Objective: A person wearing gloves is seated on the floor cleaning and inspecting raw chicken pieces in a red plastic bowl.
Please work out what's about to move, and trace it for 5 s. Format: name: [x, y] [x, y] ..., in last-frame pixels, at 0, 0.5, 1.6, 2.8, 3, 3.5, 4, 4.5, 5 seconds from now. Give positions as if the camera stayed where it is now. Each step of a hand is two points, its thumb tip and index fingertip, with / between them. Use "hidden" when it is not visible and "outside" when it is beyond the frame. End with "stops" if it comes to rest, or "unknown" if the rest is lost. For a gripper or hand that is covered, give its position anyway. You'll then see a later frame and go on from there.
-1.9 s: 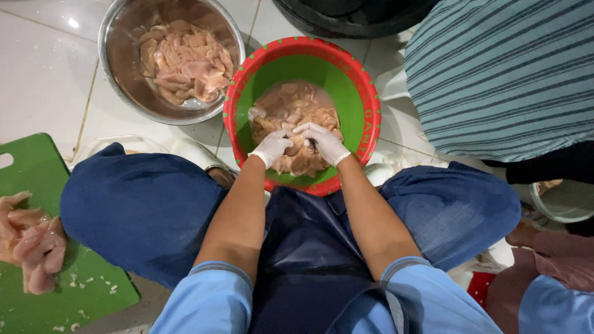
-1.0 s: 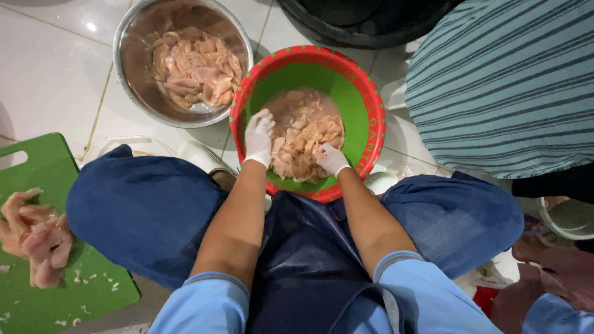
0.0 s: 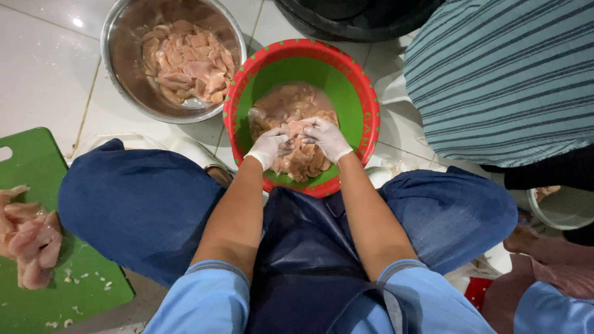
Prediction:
flat raw chicken slice: hidden hidden hidden hidden hidden hidden [291, 130] [282, 127] [211, 74]
left hand: [293, 137]/[294, 131] [268, 131]/[260, 127] [254, 133]/[261, 135] [287, 138]/[285, 136] [287, 142]/[286, 140] [284, 144]/[283, 139] [294, 136]/[292, 135] [275, 123]/[275, 124] [216, 82]/[200, 74]
right hand: [304, 130]/[302, 121] [326, 128]/[332, 122] [272, 138]/[274, 118] [307, 135]/[308, 129] [305, 143]/[305, 133] [303, 143]/[304, 135] [300, 131]/[299, 129] [311, 130]/[312, 124] [311, 129]/[310, 127]

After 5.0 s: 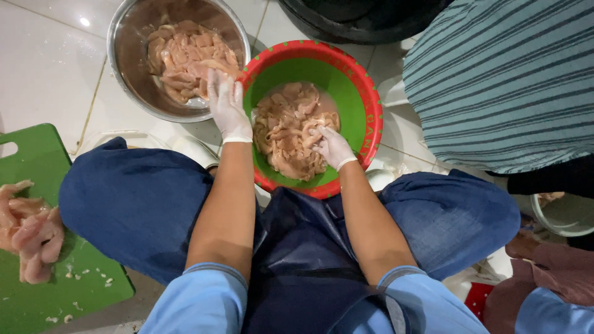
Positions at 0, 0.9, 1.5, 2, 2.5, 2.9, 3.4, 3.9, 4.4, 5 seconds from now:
large raw chicken fillet: hidden hidden hidden hidden hidden [320, 124] [316, 110] [302, 103] [277, 117] [303, 121]
pink raw chicken slice: hidden [299, 126] [232, 75] [220, 75] hidden hidden hidden hidden hidden hidden
left hand: [226, 77]/[210, 68] [300, 121]/[298, 120] [232, 80]/[216, 78] [286, 133]/[285, 127] [293, 148]/[286, 139] [302, 140]/[295, 140] [313, 130]/[313, 110] [306, 122]/[305, 104] [287, 129]/[280, 117] [301, 128]/[298, 123]
right hand: [317, 126]/[317, 124] [306, 127]/[305, 118] [311, 158]/[323, 142] [315, 174]/[315, 160] [320, 170]/[311, 169] [330, 131]/[330, 128] [311, 163]/[312, 149] [296, 166]/[297, 162] [299, 160]/[303, 152] [312, 135]/[310, 122]

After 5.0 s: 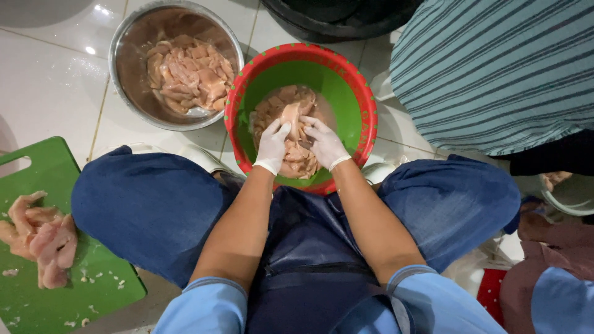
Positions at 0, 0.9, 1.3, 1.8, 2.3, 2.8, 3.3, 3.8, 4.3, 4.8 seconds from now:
large raw chicken fillet: [292, 118] [303, 110] [304, 112] [284, 116] [281, 108] [180, 83] outside [7, 243] [20, 265] [20, 265]
slender raw chicken strip: hidden hidden hidden hidden hidden [310, 119] [314, 126] [319, 126] [299, 111] [293, 99]
left hand: [292, 125]/[289, 121] [304, 127]/[298, 111] [304, 124]/[300, 111] [295, 120]/[290, 119] [279, 109]/[280, 101] [176, 80]/[158, 56] outside outside outside [305, 121]/[302, 114]
right hand: [302, 129]/[299, 117] [302, 122]/[304, 120] [305, 121]/[304, 118] [292, 127]/[292, 112] [299, 123]/[297, 116] [308, 121]/[307, 106] [314, 121]/[310, 109] [318, 126]/[313, 109] [302, 117]/[299, 94] [293, 131]/[300, 79]

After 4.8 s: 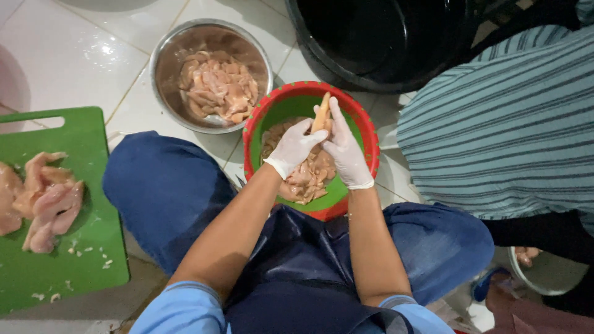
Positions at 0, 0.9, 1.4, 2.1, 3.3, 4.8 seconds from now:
heap of wet raw chicken pieces: [300, 165] [300, 155] [299, 150] [298, 153] [298, 155] [295, 150]
left hand: [328, 136]/[324, 130] [273, 119]/[269, 111] [284, 136]/[283, 130] [288, 148]/[289, 146] [279, 146]/[277, 144] [290, 172]/[287, 168]
right hand: [316, 140]/[333, 99] [286, 198]/[286, 182] [302, 180]/[304, 178] [286, 183]/[293, 179] [295, 159]/[296, 149] [308, 170]/[309, 166]

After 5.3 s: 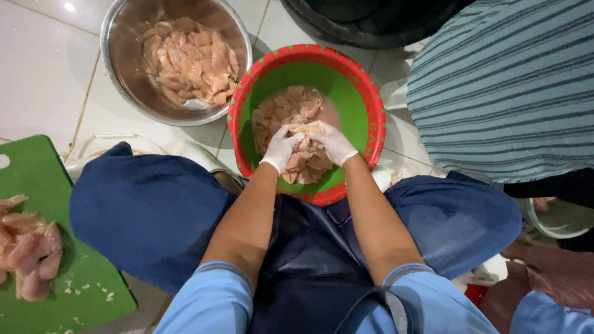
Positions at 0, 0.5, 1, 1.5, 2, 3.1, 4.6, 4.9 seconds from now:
small raw chicken strip: [304, 130] [298, 136] [282, 126] [243, 73] hidden hidden hidden hidden
pale raw chicken piece: hidden [313, 132] [324, 132] [319, 126] [315, 130] [299, 119] hidden hidden
left hand: [304, 136]/[300, 126] [306, 142]/[302, 132] [286, 134]/[285, 126] [252, 90]/[239, 74] [314, 134]/[310, 125] [296, 119]/[290, 115] [276, 129]/[281, 134] [282, 127]/[286, 126]
right hand: [304, 134]/[301, 124] [310, 133]/[306, 127] [321, 133]/[320, 123] [319, 137]/[314, 119] [312, 135]/[315, 133] [310, 128]/[308, 122] [294, 137]/[290, 123] [302, 133]/[297, 121]

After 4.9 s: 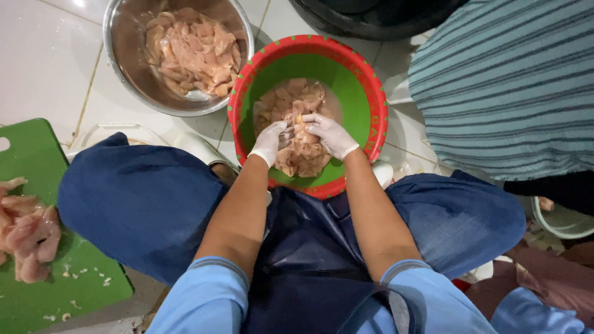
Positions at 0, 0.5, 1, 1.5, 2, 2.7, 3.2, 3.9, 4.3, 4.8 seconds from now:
curved raw chicken strip: hidden hidden hidden hidden [327, 135] [317, 117] [311, 118] [303, 126] [305, 120] [248, 66]
left hand: [284, 123]/[288, 122] [272, 133]/[264, 132] [279, 142]/[268, 143] [284, 120]/[287, 126] [274, 135]/[270, 128] [292, 123]/[293, 124] [297, 115]/[302, 122] [295, 130]/[299, 115] [305, 132]/[305, 125] [254, 80]/[240, 67]
right hand: [305, 128]/[300, 117] [322, 140]/[321, 137] [293, 142]/[310, 129] [306, 117]/[308, 119] [326, 131]/[333, 124] [311, 127]/[314, 109] [313, 127]/[313, 103] [308, 113]/[304, 109] [310, 121]/[309, 111] [307, 143]/[304, 141]

